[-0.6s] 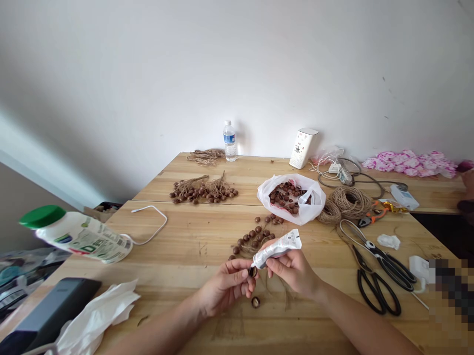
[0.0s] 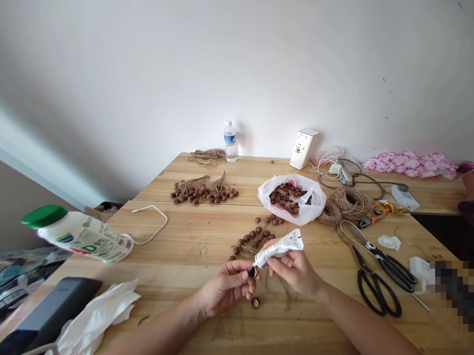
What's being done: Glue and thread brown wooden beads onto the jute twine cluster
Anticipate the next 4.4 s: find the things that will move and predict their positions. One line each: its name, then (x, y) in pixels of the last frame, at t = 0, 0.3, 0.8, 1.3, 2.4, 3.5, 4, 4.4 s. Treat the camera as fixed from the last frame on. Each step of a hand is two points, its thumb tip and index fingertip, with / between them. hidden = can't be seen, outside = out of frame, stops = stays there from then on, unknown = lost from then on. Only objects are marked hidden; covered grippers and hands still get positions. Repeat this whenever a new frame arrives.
right hand: (269, 260)/(266, 252) (270, 261)/(267, 252) (270, 263)/(267, 252) (273, 264)/(270, 255) (271, 264)/(268, 256) (270, 265)/(267, 257) (271, 267)/(268, 264) (271, 264)/(274, 264)

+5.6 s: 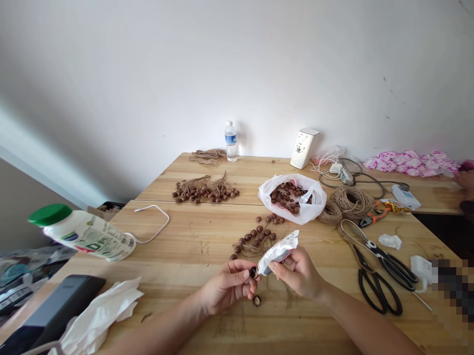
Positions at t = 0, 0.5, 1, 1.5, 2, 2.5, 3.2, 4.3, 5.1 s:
brown hollow bead half: (253, 272) (252, 269) (252, 268) (252, 268) (252, 268) (253, 270) (258, 277) (251, 263) (253, 267)
right hand: (271, 263)/(274, 265) (267, 266)/(271, 267) (269, 262)/(273, 263) (270, 261)/(274, 260) (270, 262)/(274, 263) (271, 259)/(275, 259) (268, 262)/(272, 260) (269, 267)/(264, 262) (267, 266)/(268, 256)

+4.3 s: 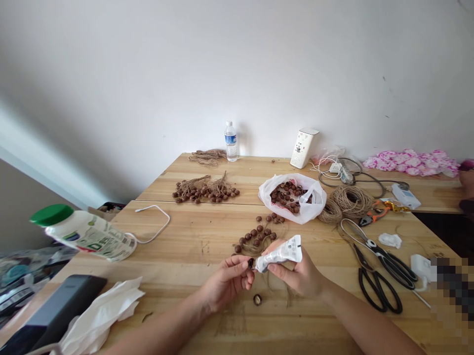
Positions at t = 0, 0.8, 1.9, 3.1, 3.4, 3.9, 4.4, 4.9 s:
white glue tube: (280, 253) (276, 254) (278, 250) (272, 248) (278, 243) (279, 246) (371, 248) (332, 264)
left hand: (249, 263)/(253, 262) (253, 268)/(255, 267) (251, 265)/(254, 264) (252, 267)/(256, 264) (251, 267)/(255, 264) (252, 267)/(256, 264) (248, 270)/(253, 263) (244, 258)/(247, 251)
right hand: (270, 266)/(265, 261) (268, 265)/(268, 255) (270, 261)/(273, 254) (270, 255)/(272, 257) (272, 252)/(276, 250) (272, 257)/(275, 254) (333, 241)/(333, 229) (336, 253)/(320, 248)

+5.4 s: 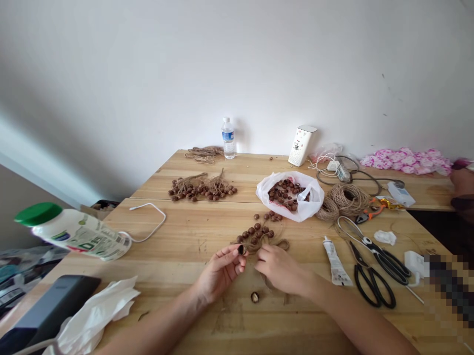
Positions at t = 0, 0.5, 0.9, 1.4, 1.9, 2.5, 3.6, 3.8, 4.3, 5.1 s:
brown hollow bead half: (241, 249) (243, 250) (246, 254) (247, 258) (249, 260) (252, 264) (255, 273) (255, 273) (255, 276) (253, 271)
left hand: (240, 252)/(243, 249) (242, 251)/(244, 248) (244, 256)/(247, 252) (245, 258)/(249, 257) (246, 257)/(251, 256) (251, 259)/(253, 264) (255, 268)/(258, 276) (255, 268)/(258, 277) (255, 271)/(257, 282) (253, 264)/(255, 270)
right hand: (264, 266)/(262, 271) (275, 282)/(268, 281) (268, 278)/(264, 284) (268, 264)/(261, 267) (263, 247)/(262, 250) (261, 258)/(258, 261) (261, 268)/(259, 265) (261, 269)/(261, 263) (261, 271)/(262, 270) (266, 258)/(264, 260)

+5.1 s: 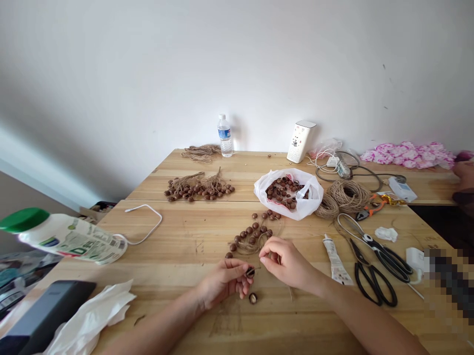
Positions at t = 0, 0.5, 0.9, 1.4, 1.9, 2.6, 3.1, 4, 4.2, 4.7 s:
brown hollow bead half: (250, 272) (251, 275) (251, 275) (251, 275) (248, 276) (240, 275) stops
brown hollow bead half: (253, 298) (253, 298) (253, 298) (253, 298) (253, 298) (252, 297) (252, 297) (253, 290) (251, 291) (252, 287)
left hand: (250, 266)/(253, 271) (251, 269)/(252, 276) (251, 269)/(252, 280) (252, 267)/(251, 277) (250, 268)/(248, 278) (244, 270)/(241, 276) (243, 272)/(241, 278) (242, 273)/(241, 277) (242, 273)/(240, 278) (242, 272)/(242, 274)
right hand: (264, 259)/(262, 261) (258, 269)/(259, 268) (258, 270)/(258, 268) (259, 270)/(259, 269) (260, 272)/(259, 273) (255, 304)/(254, 290) (254, 301)/(256, 294) (258, 292)/(256, 291) (253, 299)/(253, 294) (255, 289)/(245, 289)

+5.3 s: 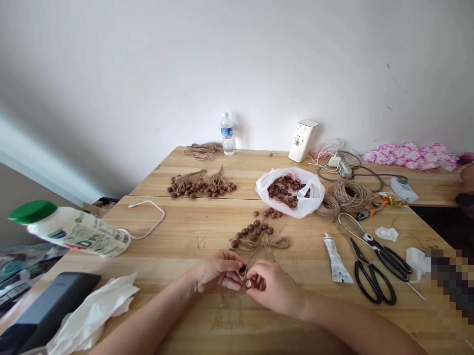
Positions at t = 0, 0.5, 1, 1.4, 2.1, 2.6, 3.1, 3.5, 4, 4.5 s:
brown hollow bead half: (243, 269) (243, 268) (242, 268) (247, 275) (247, 279) (248, 278) (251, 271) stops
brown hollow bead half: (249, 283) (251, 283) (250, 282) (252, 273) (251, 277) (252, 277) (253, 271) stops
left hand: (245, 265)/(244, 266) (245, 264)/(245, 266) (245, 264)/(245, 265) (248, 269)/(249, 275) (250, 271)/(250, 280) (251, 267)/(251, 276) (254, 270)/(258, 269) (256, 275)/(262, 268) (256, 272)/(260, 277) (257, 274)/(263, 272)
right hand: (252, 292)/(246, 282) (256, 287)/(248, 285) (252, 288)/(245, 282) (255, 278)/(248, 272) (255, 283)/(249, 279) (249, 282)/(249, 282) (257, 274)/(252, 273) stops

